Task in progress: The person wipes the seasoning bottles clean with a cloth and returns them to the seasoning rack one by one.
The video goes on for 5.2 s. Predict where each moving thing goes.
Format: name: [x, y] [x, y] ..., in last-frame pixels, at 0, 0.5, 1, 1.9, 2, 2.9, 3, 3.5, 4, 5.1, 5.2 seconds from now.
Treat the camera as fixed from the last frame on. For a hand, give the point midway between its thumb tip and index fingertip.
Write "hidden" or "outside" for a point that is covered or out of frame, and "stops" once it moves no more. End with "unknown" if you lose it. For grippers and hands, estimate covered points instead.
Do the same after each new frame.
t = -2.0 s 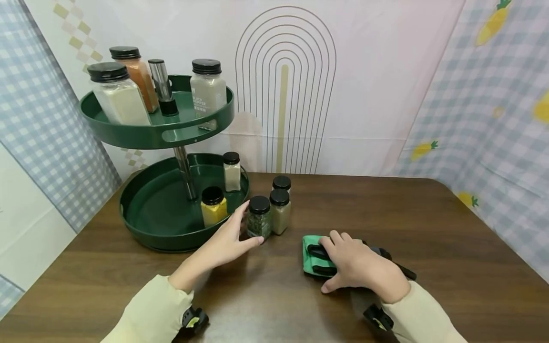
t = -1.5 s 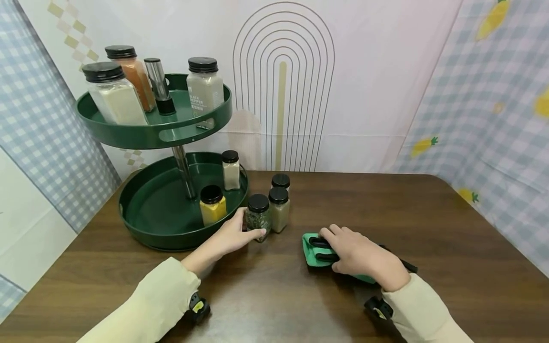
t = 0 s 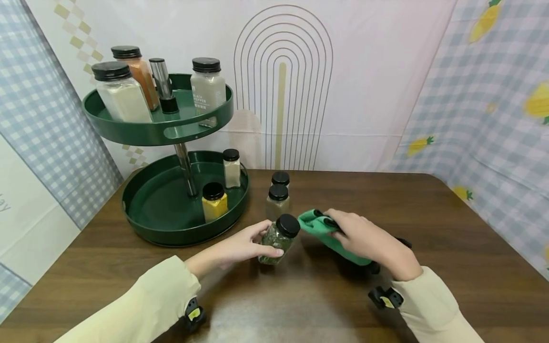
green herb jar with black lid: [278, 240] [278, 242] [276, 248] [278, 253] [278, 253] [274, 253] [274, 254] [276, 255] [279, 250] [282, 254] [283, 255]
green cloth with black trim: [323, 231] [308, 223] [305, 226] [304, 229] [304, 228] [297, 238] [297, 239] [300, 239] [311, 240] [304, 230] [307, 230]
left hand: [284, 242] [288, 235] [287, 243] [288, 251] [288, 250] [289, 245] [289, 246] [291, 245] [288, 248] [293, 254] [294, 257]
right hand: [327, 225] [316, 211] [312, 215] [315, 224] [316, 223] [307, 228] [306, 231] [309, 232] [316, 226] stops

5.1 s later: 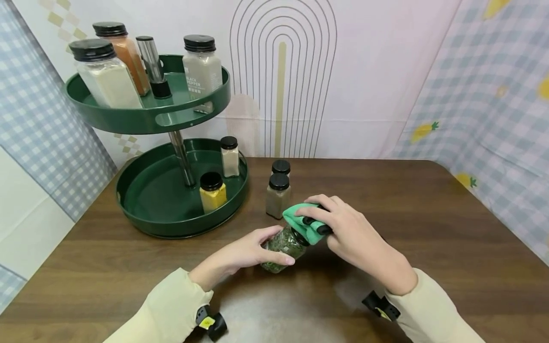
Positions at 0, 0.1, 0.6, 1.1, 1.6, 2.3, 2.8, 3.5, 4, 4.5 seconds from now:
green herb jar with black lid: [284, 248] [285, 248] [284, 244] [279, 243] [276, 241] [278, 238] [276, 244] [280, 238] [274, 241] [277, 242]
green cloth with black trim: [307, 223] [310, 222] [325, 238] [305, 223] [307, 228] [325, 221] [300, 230] [320, 228] [305, 233] [299, 228]
left hand: [295, 247] [296, 250] [294, 243] [291, 238] [287, 237] [285, 237] [291, 236] [288, 239] [279, 231] [281, 233]
right hand: [319, 220] [321, 219] [330, 225] [319, 218] [318, 227] [331, 213] [311, 225] [325, 217] [310, 219] [307, 219]

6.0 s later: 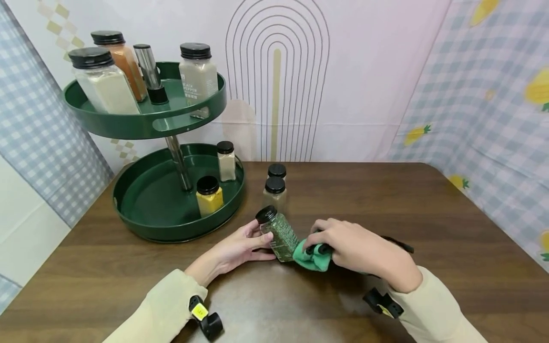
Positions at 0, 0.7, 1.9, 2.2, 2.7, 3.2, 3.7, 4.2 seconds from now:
green herb jar with black lid: [279, 234] [279, 246] stops
green cloth with black trim: [313, 255] [298, 240] [300, 232] [297, 238] [299, 265] [304, 228] [302, 238] [303, 251]
right hand: [321, 243] [305, 234] [306, 225] [303, 234] [306, 261] [310, 222] [307, 230] [310, 247]

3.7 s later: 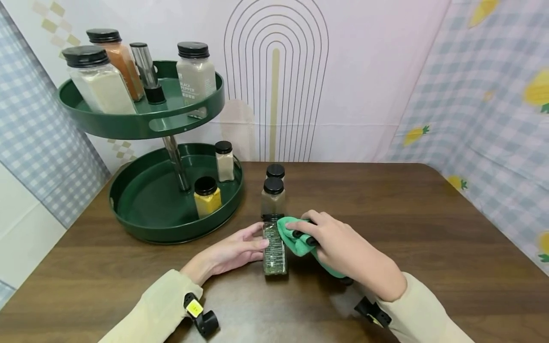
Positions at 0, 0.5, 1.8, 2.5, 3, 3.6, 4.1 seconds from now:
green cloth with black trim: [301, 239] [301, 253] [295, 247] [303, 267] [297, 229] [294, 238] [291, 262]
right hand: [306, 231] [308, 249] [300, 242] [311, 263] [305, 223] [301, 236] [298, 261]

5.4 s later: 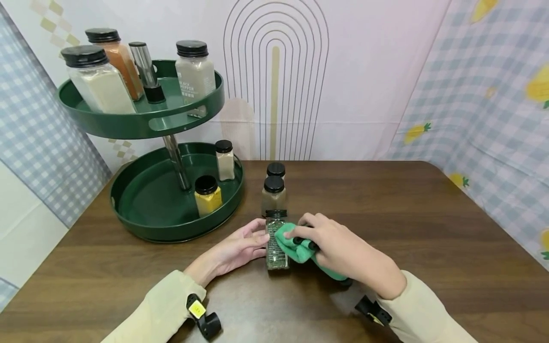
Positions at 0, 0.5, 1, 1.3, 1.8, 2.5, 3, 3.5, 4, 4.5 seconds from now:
green cloth with black trim: [299, 245] [299, 270] [307, 227] [293, 231] [288, 234] [285, 262] [296, 240] [287, 240] [285, 267] [292, 236]
right hand: [306, 240] [308, 264] [315, 218] [302, 224] [295, 235] [291, 260] [306, 236] [294, 239] [292, 266] [302, 234]

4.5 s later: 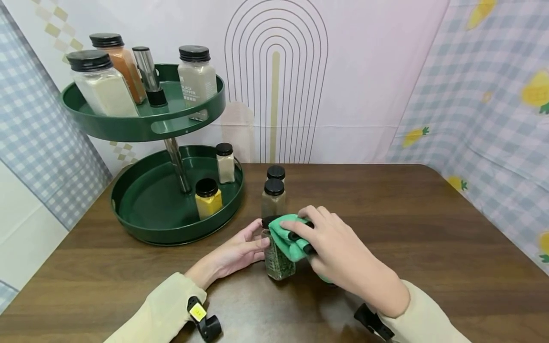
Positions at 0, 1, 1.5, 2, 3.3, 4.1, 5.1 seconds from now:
green cloth with black trim: [293, 238] [288, 279] [302, 233] [291, 235] [297, 278] [297, 244] [302, 242]
right hand: [302, 236] [296, 276] [312, 226] [300, 230] [303, 268] [304, 238] [310, 237]

